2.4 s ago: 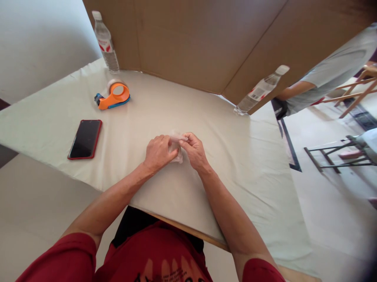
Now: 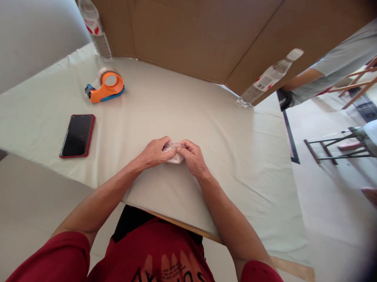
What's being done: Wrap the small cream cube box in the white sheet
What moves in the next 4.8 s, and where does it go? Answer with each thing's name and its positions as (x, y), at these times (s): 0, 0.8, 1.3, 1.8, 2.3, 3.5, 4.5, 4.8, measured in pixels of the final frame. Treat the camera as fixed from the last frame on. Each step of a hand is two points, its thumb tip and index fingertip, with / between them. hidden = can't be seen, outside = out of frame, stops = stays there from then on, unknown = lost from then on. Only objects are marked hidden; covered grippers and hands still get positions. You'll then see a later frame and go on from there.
right hand: (177, 148)/(178, 150) (177, 146)/(174, 145) (174, 150)/(173, 142) (173, 149)/(173, 141) (174, 147)/(172, 141) (176, 145)/(173, 144) (176, 145)/(174, 147) (175, 146)/(174, 150)

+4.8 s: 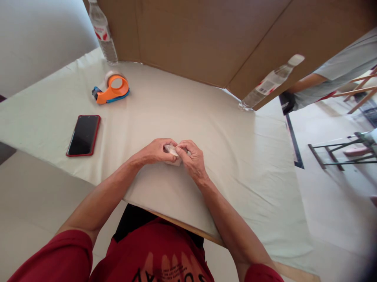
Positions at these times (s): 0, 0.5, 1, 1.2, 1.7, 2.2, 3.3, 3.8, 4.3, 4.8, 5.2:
left hand: (175, 158)/(177, 152) (176, 160)/(177, 152) (175, 160)/(177, 152) (175, 160)/(177, 152) (175, 160)/(177, 152) (175, 159)/(177, 152) (177, 158)/(178, 151) (175, 158)/(178, 150) (176, 157)/(177, 137) stops
right hand: (178, 147)/(176, 151) (178, 149)/(176, 152) (177, 149)/(175, 153) (178, 150)/(174, 156) (180, 153)/(172, 153) (178, 155)/(172, 153) (177, 156)/(173, 149) (177, 155)/(174, 150) (184, 151)/(182, 145) (179, 150)/(175, 143) (179, 142)/(178, 145)

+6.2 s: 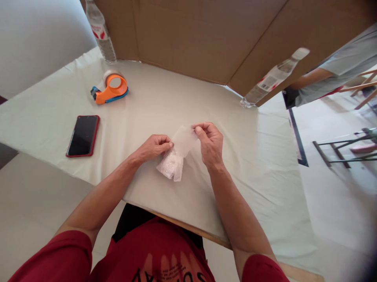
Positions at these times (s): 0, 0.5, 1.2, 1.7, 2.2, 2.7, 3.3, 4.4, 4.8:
small cream cube box: hidden hidden (175, 151) (171, 147) stops
white bubble wrap sheet: (177, 154) (172, 152) (176, 140) (173, 142) (174, 138) (171, 142) stops
left hand: (175, 146)/(171, 149) (172, 140)/(168, 145) (162, 131)/(159, 131) (166, 138)/(163, 137) (158, 130)/(157, 134) (165, 134)/(163, 138) (163, 132)/(160, 135) (161, 130)/(158, 132) (160, 130)/(158, 133)
right hand: (197, 127)/(196, 128) (173, 146)/(179, 141) (188, 135)/(189, 142) (182, 137)/(187, 145) (193, 137)/(194, 136) (182, 145)/(178, 136) (179, 149)/(171, 145) (176, 152)/(169, 148) (183, 145)/(178, 142)

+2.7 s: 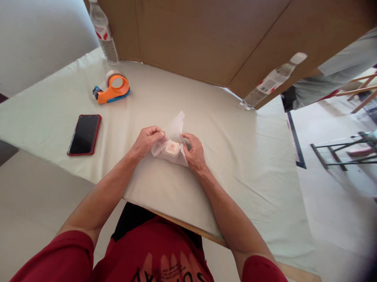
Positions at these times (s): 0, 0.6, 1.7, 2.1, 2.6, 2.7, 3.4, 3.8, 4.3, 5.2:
small cream cube box: (173, 148) (171, 149) (168, 147) (170, 147) (170, 147) (170, 147) (173, 144) (209, 142) (215, 142) (210, 140)
left hand: (166, 134)/(164, 137) (164, 132)/(161, 134) (162, 130)/(159, 132) (161, 130)/(159, 133) (161, 129)/(158, 134) (162, 131)/(157, 135) (155, 133)/(154, 135) (155, 133)/(154, 135) (156, 132)/(155, 133) (168, 148)/(167, 139)
right hand: (182, 145)/(179, 136) (180, 149)/(171, 145) (177, 152)/(169, 148) (183, 145)/(178, 142) (192, 137)/(185, 135) (188, 135)/(182, 131) (175, 149)/(172, 136) (208, 144)/(207, 133) (178, 158)/(175, 141) (201, 144)/(199, 130)

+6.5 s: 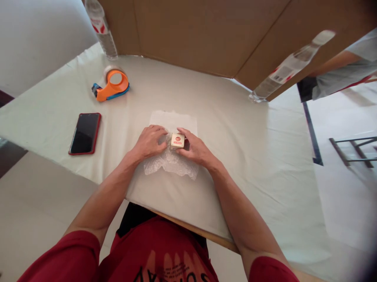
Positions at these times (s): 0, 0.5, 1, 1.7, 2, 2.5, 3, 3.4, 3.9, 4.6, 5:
white bubble wrap sheet: (171, 145) (171, 145) (171, 145) (171, 145) (171, 145) (171, 145) (170, 136) (174, 131) (169, 134) stops
left hand: (163, 143)/(168, 136) (159, 141)/(165, 135) (158, 138)/(164, 133) (158, 138)/(164, 134) (161, 145)/(166, 138) (162, 173)/(169, 160) (164, 143)/(165, 144) (172, 137)/(167, 140) (169, 141)/(164, 143) (149, 143)/(144, 142) (157, 139)/(148, 140)
right hand: (178, 150)/(175, 128) (175, 150)/(173, 129) (174, 150)/(174, 128) (173, 151)/(173, 131) (179, 149)/(176, 128) (183, 136)/(181, 128) (187, 151)/(188, 144) (182, 137)/(185, 139) (185, 136)/(186, 138) (169, 150)/(166, 146) (168, 149)/(165, 145)

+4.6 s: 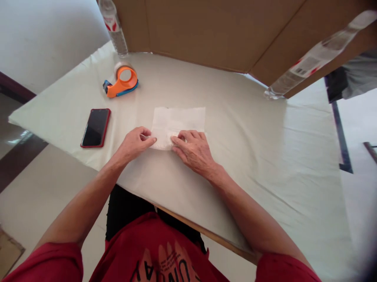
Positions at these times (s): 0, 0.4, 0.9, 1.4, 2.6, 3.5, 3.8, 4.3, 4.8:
white bubble wrap sheet: (177, 128) (174, 129) (175, 130) (183, 127) (190, 133) (190, 133) (189, 131) (187, 128) (185, 126)
left hand: (155, 139)/(150, 138) (163, 135)/(155, 136) (165, 136)/(157, 137) (173, 139)/(176, 139) (176, 143)/(183, 138) (175, 143)/(183, 139) (176, 143)/(183, 139) (175, 143)/(184, 140) (174, 143)/(182, 129)
right hand: (175, 147)/(172, 142) (174, 146)/(170, 142) (172, 146)/(170, 143) (179, 147)/(173, 135) (199, 139)/(206, 139) (195, 141)/(202, 138) (194, 138)/(203, 126) (185, 131)/(192, 121) (180, 145)/(184, 126)

